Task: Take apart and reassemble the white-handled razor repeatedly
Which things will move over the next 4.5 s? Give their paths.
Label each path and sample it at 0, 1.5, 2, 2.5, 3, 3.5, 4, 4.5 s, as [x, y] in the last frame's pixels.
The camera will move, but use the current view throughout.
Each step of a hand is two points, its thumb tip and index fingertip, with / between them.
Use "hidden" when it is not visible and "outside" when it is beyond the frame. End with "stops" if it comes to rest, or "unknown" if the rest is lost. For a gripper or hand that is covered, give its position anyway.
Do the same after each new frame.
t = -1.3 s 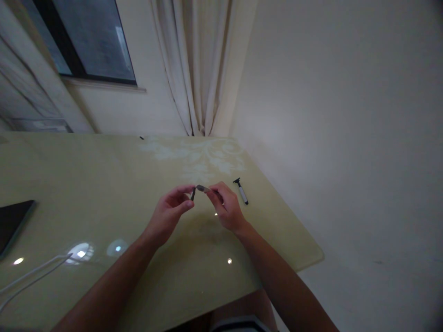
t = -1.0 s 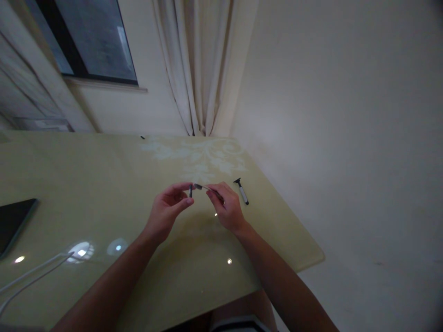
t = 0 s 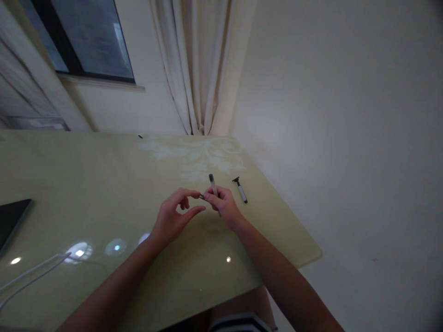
white toothbrush with dark bristles: [215, 192] [207, 196] [209, 193] [210, 191] stops
razor blade cartridge: [204, 197] [192, 193] stops
left hand: [203, 206]/[200, 196] [194, 197]/[193, 187] stops

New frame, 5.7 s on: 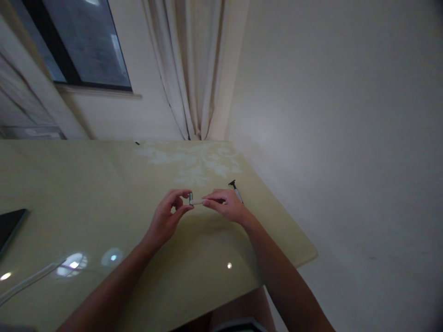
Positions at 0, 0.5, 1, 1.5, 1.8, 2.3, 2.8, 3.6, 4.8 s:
white toothbrush with dark bristles: [206, 201] [207, 195] [207, 197] [206, 199] [205, 201] [203, 196] [243, 177] [244, 189] [243, 190]
razor blade cartridge: [190, 198] [191, 201] [192, 200] [190, 200] [188, 198] [188, 198] [195, 201] [222, 193] [222, 191]
left hand: [191, 204]/[191, 194] [191, 205]/[192, 195] [190, 205]/[191, 195] [190, 204]/[190, 194] [189, 203]/[188, 192] [187, 202]/[186, 191] [197, 206]/[193, 196] [222, 196]/[220, 190] [222, 195]/[218, 188]
right hand: [201, 201]/[199, 200] [203, 198]/[200, 196] [202, 199]/[199, 197] [200, 199]/[198, 199] [198, 201]/[196, 202] [199, 197]/[196, 198] [238, 173]/[235, 173] [245, 188]/[241, 189] [245, 185]/[242, 184]

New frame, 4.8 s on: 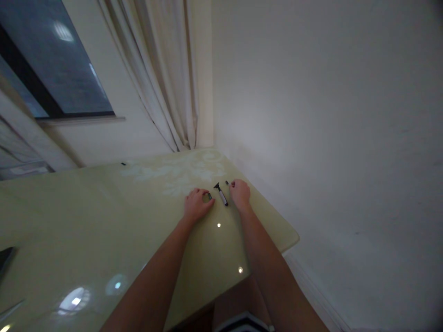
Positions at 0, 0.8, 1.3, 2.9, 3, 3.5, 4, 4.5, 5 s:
white toothbrush with dark bristles: [232, 191] hidden hidden hidden [234, 191] [168, 208] [165, 213] [163, 210] [163, 210]
razor blade cartridge: [210, 196] [209, 197] [211, 197] [132, 217] [132, 217] [128, 219] stops
white and black razor handle: [222, 195] [222, 195] [222, 195] [222, 195] [222, 195] [152, 212] [150, 212] [149, 207] [189, 207]
left hand: [212, 199]/[208, 193] [212, 199]/[208, 194] [213, 199]/[209, 194] [138, 214]/[133, 210] [144, 211]/[139, 212] [162, 216]/[154, 230] [158, 215]/[152, 228] [159, 211]/[154, 225] [175, 207]/[176, 210]
right hand: [233, 186]/[231, 185] [228, 179]/[227, 181] [224, 184]/[225, 186] [220, 189]/[220, 187] [234, 190]/[231, 187] [172, 209]/[171, 202] [163, 223]/[166, 204] [178, 210]/[178, 213] [184, 203]/[183, 210]

